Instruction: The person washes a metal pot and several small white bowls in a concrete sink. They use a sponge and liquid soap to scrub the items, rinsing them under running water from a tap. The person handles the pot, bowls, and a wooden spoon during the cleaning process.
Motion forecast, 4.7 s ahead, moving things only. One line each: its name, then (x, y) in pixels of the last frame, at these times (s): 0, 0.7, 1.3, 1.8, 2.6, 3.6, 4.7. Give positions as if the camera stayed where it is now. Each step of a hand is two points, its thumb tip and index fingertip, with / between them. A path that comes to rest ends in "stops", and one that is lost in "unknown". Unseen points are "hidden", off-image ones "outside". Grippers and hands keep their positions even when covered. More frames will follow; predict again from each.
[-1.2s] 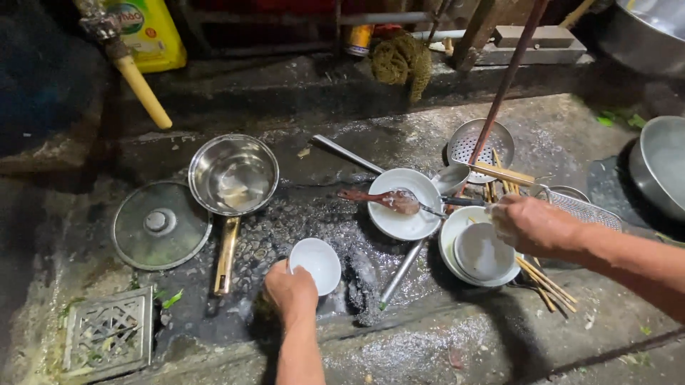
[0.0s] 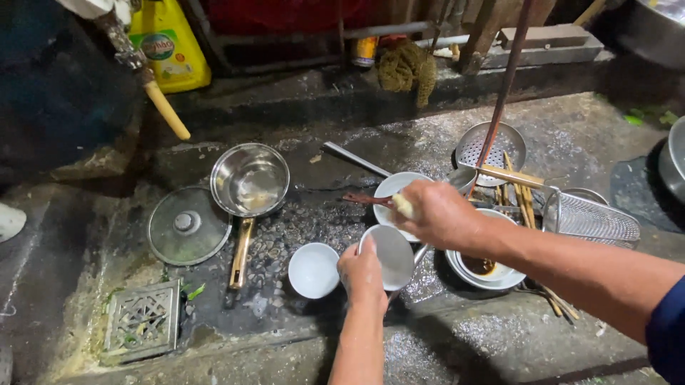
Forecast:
small white bowl: (387, 258) (388, 260) (380, 275) (355, 235) (352, 252) (351, 257) (326, 258)
soapy pale yellow sponge: (404, 205) (385, 242) (371, 270) (362, 229) (354, 252) (351, 259) (322, 274)
left hand: (372, 237)/(370, 241) (362, 237)/(365, 236) (352, 244)/(369, 254) (338, 240)/(330, 223) (322, 251)/(335, 239) (330, 250)/(337, 239) (315, 254)/(314, 249)
right hand: (393, 229)/(404, 214) (386, 263)/(388, 260) (359, 256)/(361, 247) (345, 240)/(356, 243) (341, 244)/(358, 241) (342, 254)/(356, 242) (317, 288)/(317, 280)

